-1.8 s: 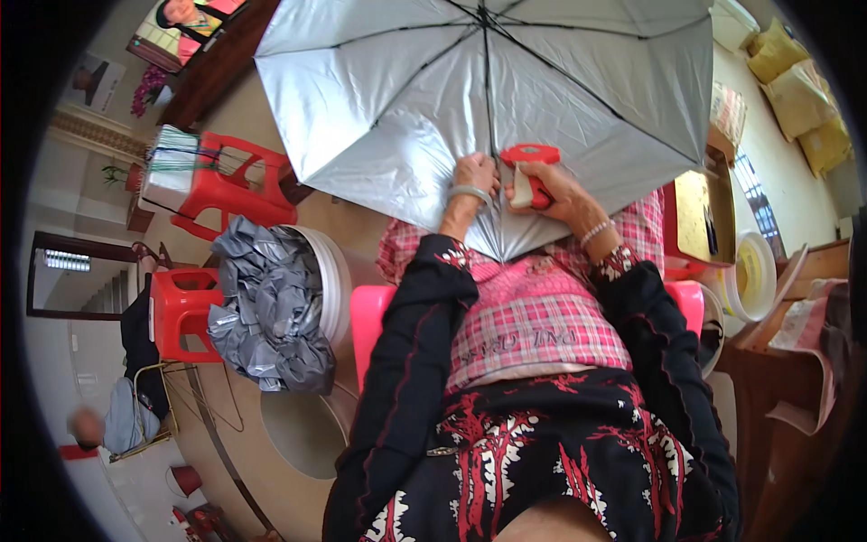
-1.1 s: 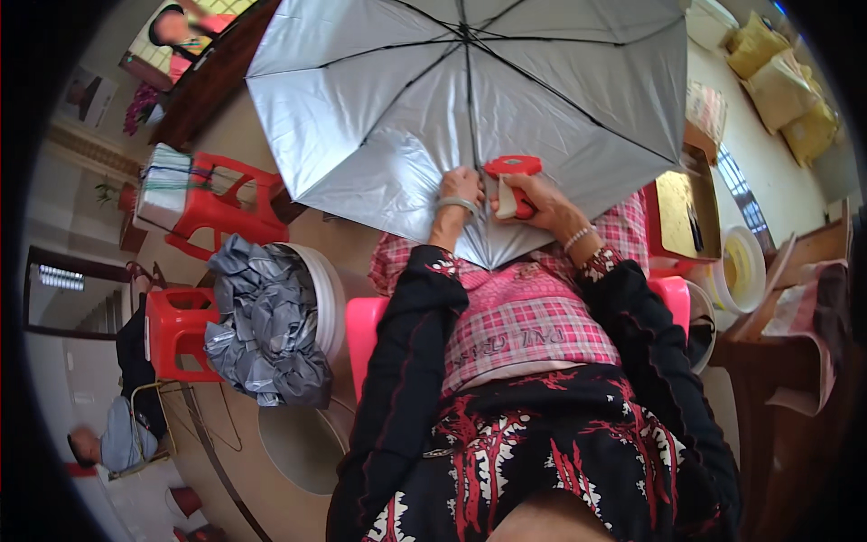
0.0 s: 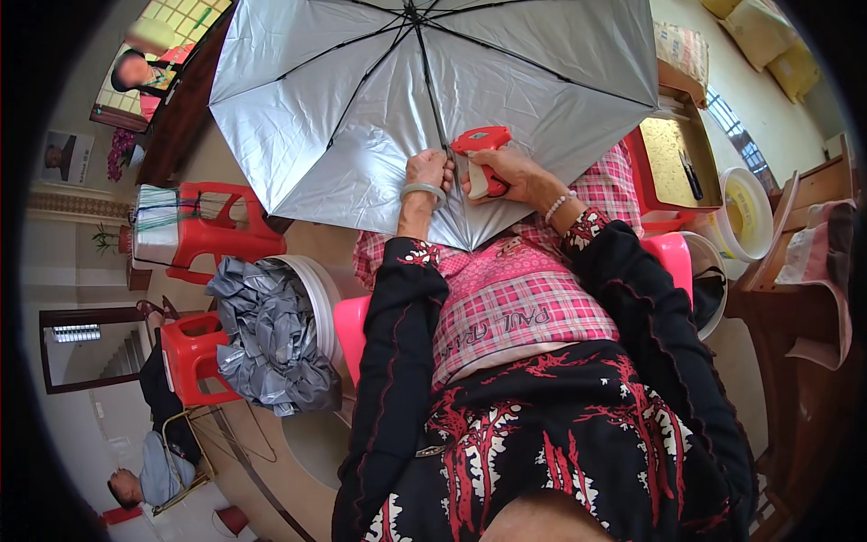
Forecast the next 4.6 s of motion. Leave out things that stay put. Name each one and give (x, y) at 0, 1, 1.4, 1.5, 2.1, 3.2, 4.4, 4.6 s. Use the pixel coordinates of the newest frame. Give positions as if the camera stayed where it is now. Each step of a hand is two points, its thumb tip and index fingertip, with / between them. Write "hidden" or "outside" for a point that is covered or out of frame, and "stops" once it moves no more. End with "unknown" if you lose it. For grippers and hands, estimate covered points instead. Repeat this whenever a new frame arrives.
red tagging gun: (482, 154) (479, 153) (517, 83) (508, 94) (519, 109) (526, 130) (485, 163) (483, 162)
left hand: (442, 152)/(449, 158) (447, 151)/(453, 157) (362, 146)/(359, 144) (347, 138)/(340, 136) (466, 136)/(458, 135) (457, 144)/(458, 148) (448, 157)/(454, 165) (449, 157)/(455, 165)
right hand: (473, 156)/(466, 163) (468, 158)/(468, 164) (506, 104)/(517, 99) (502, 111)/(517, 108) (505, 123)/(508, 122) (513, 135)/(513, 135) (474, 162)/(466, 165) (470, 163)/(465, 165)

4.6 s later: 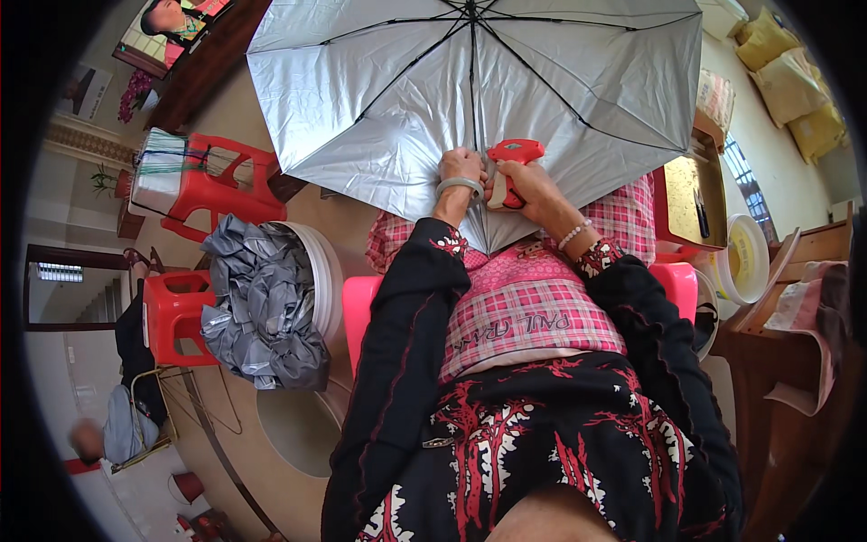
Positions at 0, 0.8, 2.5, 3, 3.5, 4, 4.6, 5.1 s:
open silver umbrella: (471, 18) (473, 21) (477, 20) (460, 19) (453, 9) (458, 24) (457, 23) (463, 18)
red tagging gun: (512, 165) (513, 165) (542, 132) (586, 115) (576, 133) (521, 145) (499, 163) (508, 158)
left hand: (476, 154)/(481, 163) (476, 156)/(482, 162) (440, 128)/(428, 125) (436, 134)/(437, 137) (472, 144)/(471, 147) (464, 148)/(463, 152) (466, 155)/(465, 162) (471, 159)/(473, 162)
right hand: (500, 163)/(493, 165) (502, 160)/(494, 163) (537, 144)/(536, 141) (574, 123)/(576, 119) (565, 138)/(563, 139) (514, 147)/(514, 151) (491, 165)/(488, 173) (498, 153)/(487, 158)

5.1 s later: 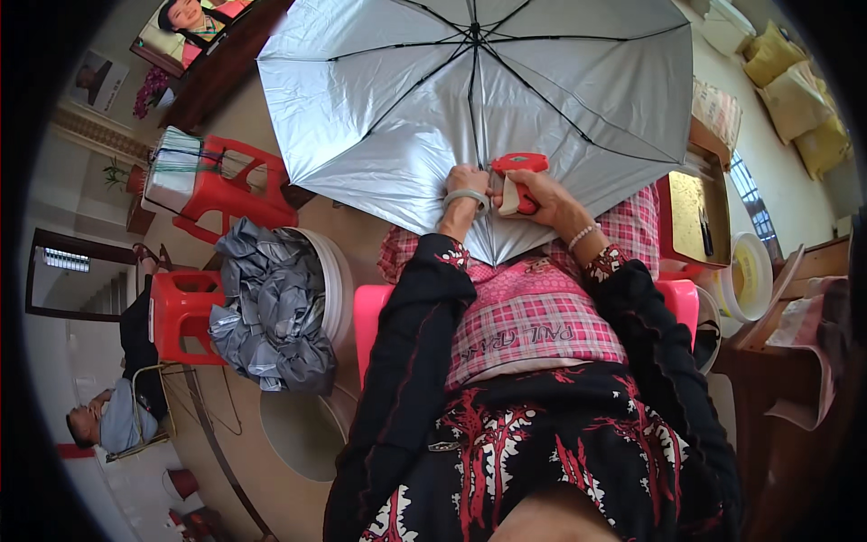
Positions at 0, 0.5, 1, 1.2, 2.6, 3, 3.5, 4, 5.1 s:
red tagging gun: (518, 178) (517, 180) (514, 184) (514, 183) (513, 178) (512, 178) (540, 154) (546, 144) (552, 160)
left hand: (481, 177)/(483, 180) (484, 180)/(488, 184) (482, 179)/(486, 183) (482, 180)/(485, 183) (479, 181)/(483, 185) (481, 181)/(485, 185) (481, 178)/(485, 182) (414, 136)/(404, 136) (486, 168)/(483, 170)
right hand: (507, 173)/(497, 177) (506, 175)/(496, 180) (501, 179)/(497, 180) (505, 178)/(497, 182) (507, 175)/(496, 181) (501, 178)/(498, 186) (530, 156)/(524, 157) (551, 158)/(561, 155) (542, 162)/(539, 161)

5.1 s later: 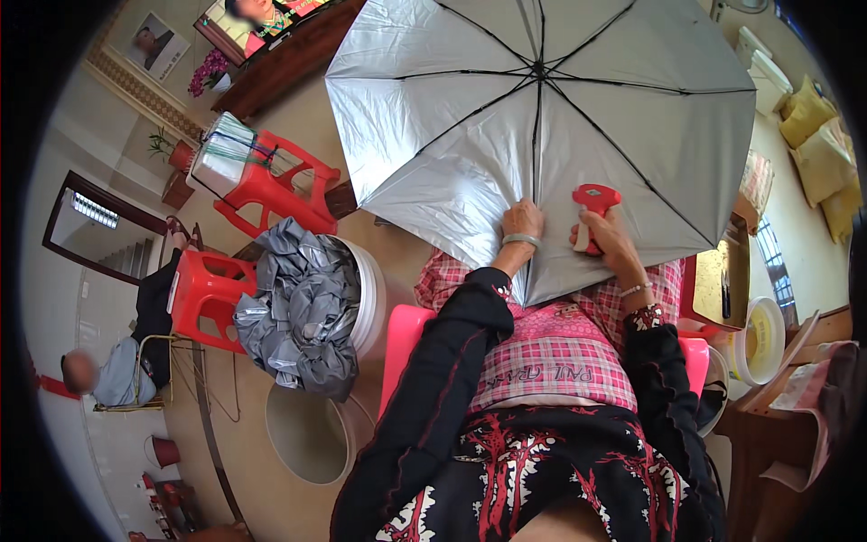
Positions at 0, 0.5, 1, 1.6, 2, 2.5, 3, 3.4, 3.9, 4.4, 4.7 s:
open silver umbrella: (539, 73) (538, 84) (542, 85) (540, 85) (541, 84) (542, 84) (539, 82) (544, 82) (555, 85) (549, 82) (548, 80)
red tagging gun: (593, 210) (556, 220) (558, 225) (564, 228) (564, 228) (559, 225) (555, 225) (607, 183) (627, 175) (616, 175) (608, 181)
left hand: (531, 209)/(527, 210) (522, 214)/(526, 220) (526, 213)/(533, 221) (527, 214)/(531, 224) (528, 214)/(531, 224) (528, 214)/(532, 223) (529, 215)/(531, 222) (516, 210)/(517, 213) (484, 174)/(476, 168) (542, 194)/(531, 183) (534, 163)/(523, 160)
right hand: (585, 211)/(581, 210) (548, 222)/(546, 223) (545, 225)/(542, 226) (561, 219)/(548, 223) (560, 219)/(547, 221) (552, 217)/(542, 223) (547, 223)/(539, 224) (591, 189)/(586, 190) (613, 178)/(610, 179) (603, 183)/(599, 183) (602, 191)/(598, 191)

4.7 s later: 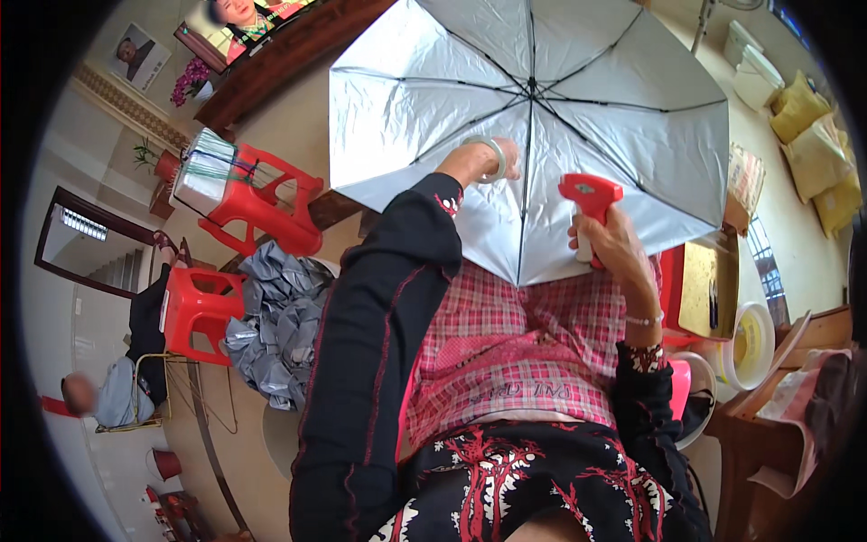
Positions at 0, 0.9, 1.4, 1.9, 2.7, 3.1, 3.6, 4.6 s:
red tagging gun: (591, 205) (558, 135) (551, 147) (551, 147) (553, 148) (545, 149) (550, 151) (572, 138)
left hand: (515, 179)/(505, 176) (526, 152)/(520, 152) (524, 151)/(521, 148) (526, 149)/(522, 146) (520, 147)/(520, 144) (521, 149)/(518, 147) (520, 147)/(520, 146) (521, 148)/(525, 151)
right hand: (584, 216)/(580, 214) (551, 135)/(549, 139) (542, 144)/(540, 149) (544, 146)/(541, 150) (543, 147)/(542, 149) (537, 148)/(535, 151) (544, 145)/(536, 148) (567, 138)/(562, 142)

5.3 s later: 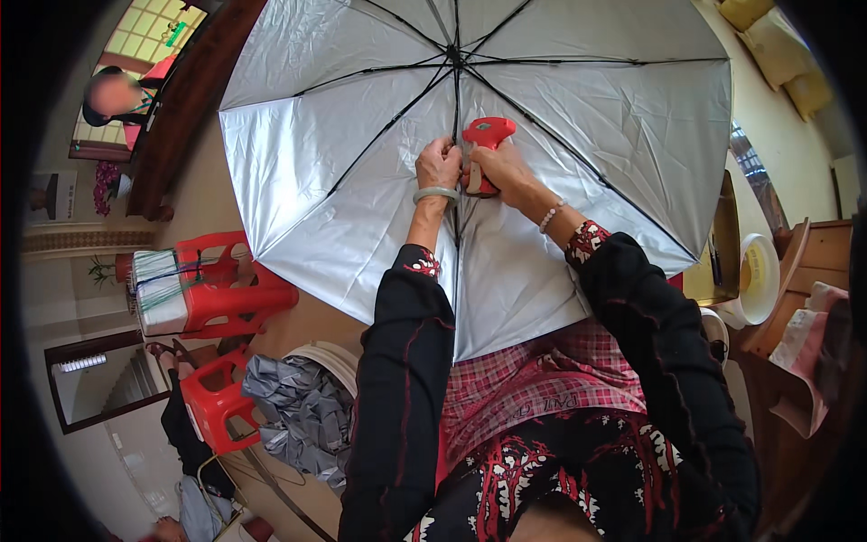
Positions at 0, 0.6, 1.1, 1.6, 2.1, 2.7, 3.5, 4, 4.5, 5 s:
red tagging gun: (486, 145) (497, 147) (493, 142) (499, 140) (509, 136) (494, 147) (492, 138) (525, 118) (495, 140) (494, 144)
left hand: (456, 148)/(456, 145) (457, 146)/(458, 142) (460, 146)/(461, 144) (459, 148)/(463, 146) (435, 133)/(426, 133) (455, 147)/(453, 145) stops
right hand: (474, 152)/(471, 148) (488, 140)/(477, 147) (483, 140)/(478, 146) (492, 140)/(488, 145) (498, 140)/(494, 142) (481, 146)/(473, 147) (481, 142)/(479, 146) (514, 121)/(506, 123) (481, 148)/(480, 147) (485, 144)/(476, 146)

